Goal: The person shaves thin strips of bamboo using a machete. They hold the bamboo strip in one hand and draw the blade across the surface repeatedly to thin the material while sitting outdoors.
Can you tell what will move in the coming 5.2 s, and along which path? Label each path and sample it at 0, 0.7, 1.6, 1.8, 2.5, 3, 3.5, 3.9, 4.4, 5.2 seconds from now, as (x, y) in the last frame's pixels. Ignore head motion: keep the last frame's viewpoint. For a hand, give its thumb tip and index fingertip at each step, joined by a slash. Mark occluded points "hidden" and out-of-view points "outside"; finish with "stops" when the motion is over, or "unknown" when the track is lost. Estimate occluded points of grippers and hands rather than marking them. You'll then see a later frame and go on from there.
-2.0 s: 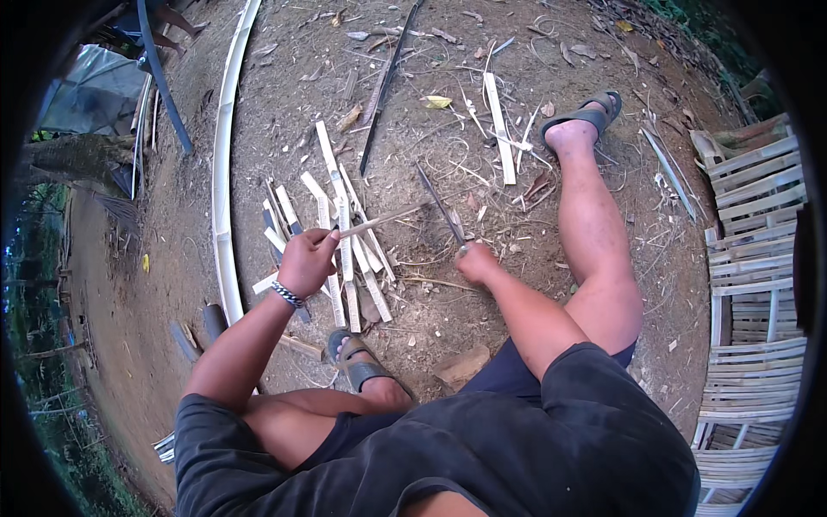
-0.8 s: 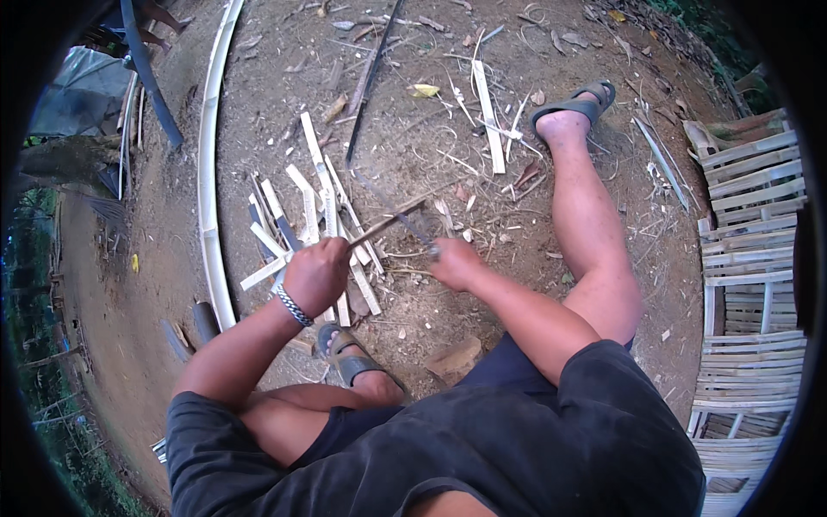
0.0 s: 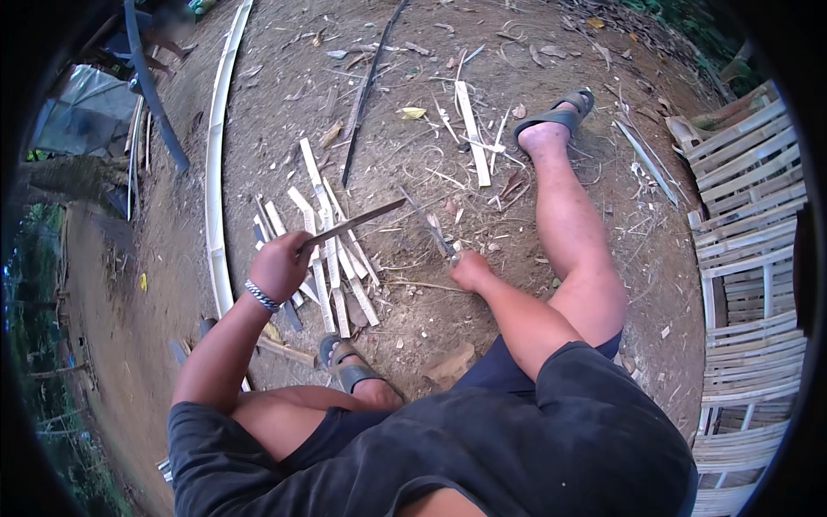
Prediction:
machete with wooden handle: (433, 229) (384, 236) (436, 237) (426, 227) (422, 227) (434, 244) (428, 250) stops
short bamboo strip with dark skin: (354, 222) (372, 236) (343, 218) (356, 169) (451, 116) stops
short pale bamboo strip: (473, 133) (473, 133) (473, 133) (473, 133) (473, 133) (473, 133) (473, 133) (476, 117) (500, 133) (465, 102)
left hand: (311, 246)/(308, 244) (328, 275)/(334, 266) (295, 236)/(295, 233) (301, 211)/(310, 207) (357, 146)/(352, 122) unknown
right hand: (453, 269)/(455, 265) (424, 274)/(420, 264) (449, 267)/(451, 265) (449, 267)/(450, 264) (447, 271)/(449, 262) (456, 287)/(462, 267) (460, 195)/(466, 187) (485, 144)/(491, 139) (502, 148)/(510, 137) (465, 129)/(479, 115)

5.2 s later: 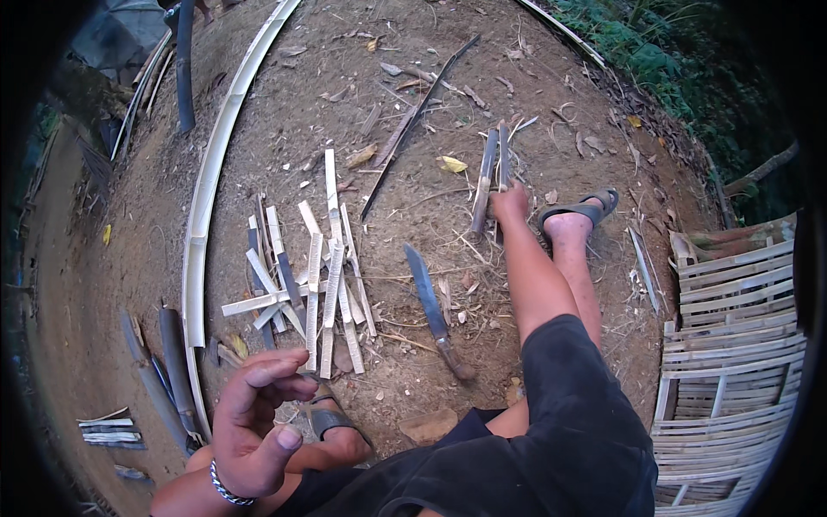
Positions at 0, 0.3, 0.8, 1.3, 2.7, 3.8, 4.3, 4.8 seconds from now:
short bamboo strip with dark skin: (485, 181) (483, 170) (534, 158) (618, 313) (598, 289) stops
short pale bamboo strip: (504, 171) (495, 173) (541, 157) (621, 312) stops
left hand: (291, 434)/(288, 357) (304, 419)/(302, 351) (351, 445)/(348, 384) (397, 434)/(404, 400) (414, 486)/(430, 429) (416, 492)/(431, 437) (358, 400)/(353, 334) (328, 243)/(306, 225)
right hand: (494, 197)/(510, 186) (468, 213)/(487, 208) (535, 214)/(549, 204) (616, 318)/(637, 314) (562, 247)/(576, 228) (564, 249)/(576, 232) (524, 275)/(531, 273) (444, 353)/(457, 328)

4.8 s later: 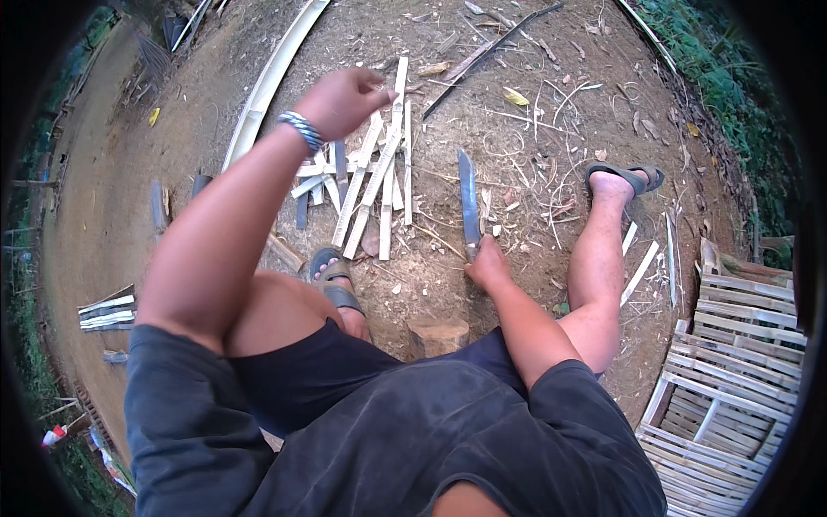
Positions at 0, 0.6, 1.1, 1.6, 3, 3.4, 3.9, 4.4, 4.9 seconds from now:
machete with wooden handle: (470, 217) (480, 213) (500, 218) (517, 219) (471, 169) (465, 167) (482, 167) (499, 175) (511, 193)
narrow bamboo strip with dark back: (408, 163) (406, 153) (414, 89) (447, 150) (472, 173) (472, 169) (480, 167) (485, 167) (490, 173)
left hand: (393, 104)/(373, 93) (408, 214)/(398, 200) (380, 125)/(373, 117) (417, 159)/(416, 139) (443, 172)/(425, 176) (433, 170)/(417, 175) (445, 167)/(428, 172) (451, 164)/(434, 169) (456, 167)/(442, 170)
right hand: (466, 265)/(484, 245) (472, 246)/(475, 240) (479, 241)/(483, 233) (483, 231)/(486, 236) (451, 218)/(457, 211) (450, 225)/(454, 215) (463, 226)/(464, 212) (468, 223)/(472, 212) (471, 223)/(473, 217)

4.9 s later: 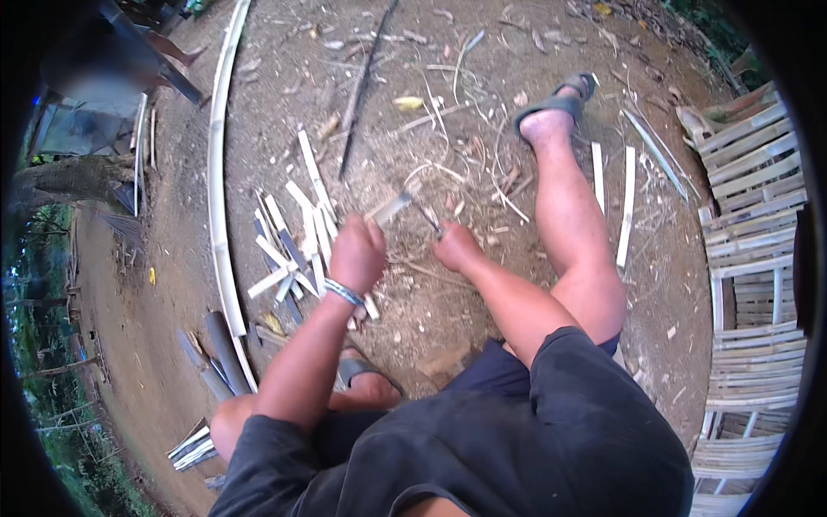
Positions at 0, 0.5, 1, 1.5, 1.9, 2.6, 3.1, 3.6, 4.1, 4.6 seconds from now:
machete with wooden handle: (424, 211) (429, 219) (423, 212) (357, 225) (427, 206) (383, 207) (379, 220) (405, 217) (430, 222) (432, 209)
narrow bamboo strip with dark back: (388, 209) (373, 215) (373, 207) (382, 212) (378, 215) (371, 217) (380, 219) (384, 221) (384, 216) (368, 219)
left hand: (358, 223)/(352, 232) (355, 231)/(349, 235) (353, 224)/(345, 232) (354, 242)/(344, 242) (353, 238)/(343, 239) (340, 233)/(330, 234) (345, 241)/(336, 244) (353, 247)/(347, 247) (343, 243)/(340, 243) (330, 240)/(327, 242)
right hand: (421, 251)/(422, 242) (436, 251)/(433, 240) (452, 253)/(455, 252) (415, 260)/(408, 254) (449, 248)/(450, 242) (408, 256)/(409, 243) (412, 268)/(411, 247) (423, 270)/(420, 254) (444, 259)/(442, 249) (460, 252)/(461, 247)

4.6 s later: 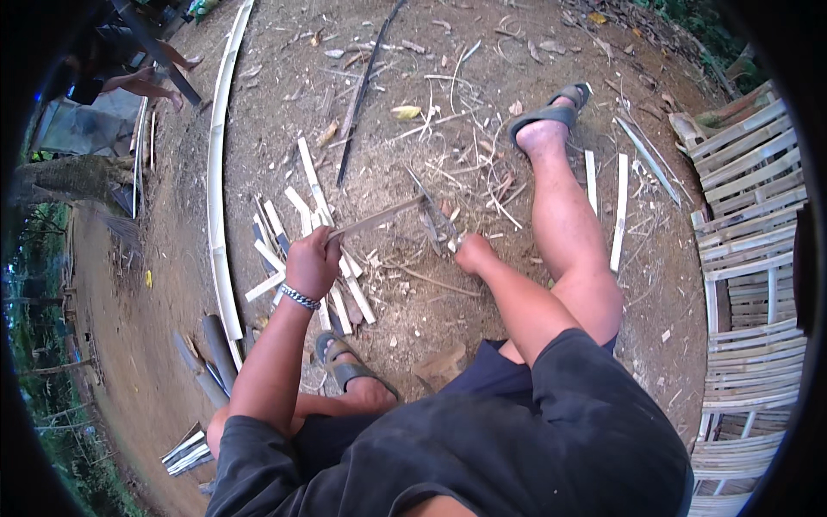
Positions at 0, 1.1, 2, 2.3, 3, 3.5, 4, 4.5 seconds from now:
machete with wooden handle: (437, 213) (431, 213) (403, 214) (372, 229) (406, 219) (359, 235) (437, 218) (429, 213)
left hand: (336, 239)/(334, 241) (344, 245)/(340, 244) (338, 241)/(343, 259) (342, 242)/(347, 264) (352, 237)/(351, 259) (351, 236)/(350, 256) (356, 227)/(356, 251) (329, 242)/(334, 250)
right hand: (463, 256)/(464, 251) (454, 254)/(452, 250) (425, 260)/(425, 254) (413, 272)/(408, 263) (441, 268)/(435, 259) (426, 266)/(419, 257) (455, 255)/(453, 246) (445, 260)/(449, 255)

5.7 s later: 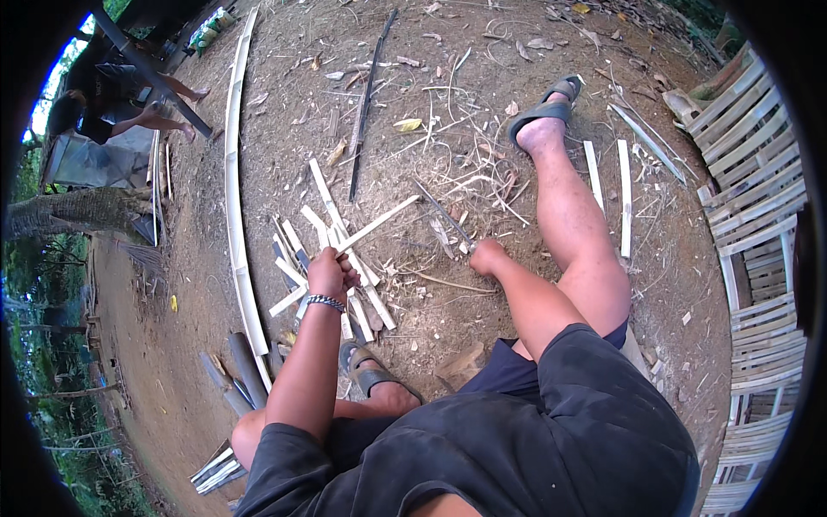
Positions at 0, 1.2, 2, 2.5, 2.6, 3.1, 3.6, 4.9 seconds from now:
machete with wooden handle: (450, 221) (384, 240) (430, 215) (408, 225) (364, 238) (375, 236) (371, 232) (386, 234)
narrow bamboo strip with dark back: (376, 224) (365, 224) (360, 222) (357, 227) (356, 227) (365, 225) (364, 222) (361, 219)
left hand: (334, 250)/(341, 256) (337, 250)/(334, 254) (325, 244)/(326, 255) (317, 252)/(320, 264) (320, 253)/(321, 264) (335, 257)/(331, 260) (338, 248)/(334, 253) (329, 247)/(327, 256)
right hand: (471, 262)/(478, 261) (418, 265)/(411, 253) (452, 250)/(456, 249) (414, 252)/(421, 242) (396, 261)/(397, 251) (410, 263)/(403, 262) (427, 258)/(424, 253) (422, 259)/(422, 256)

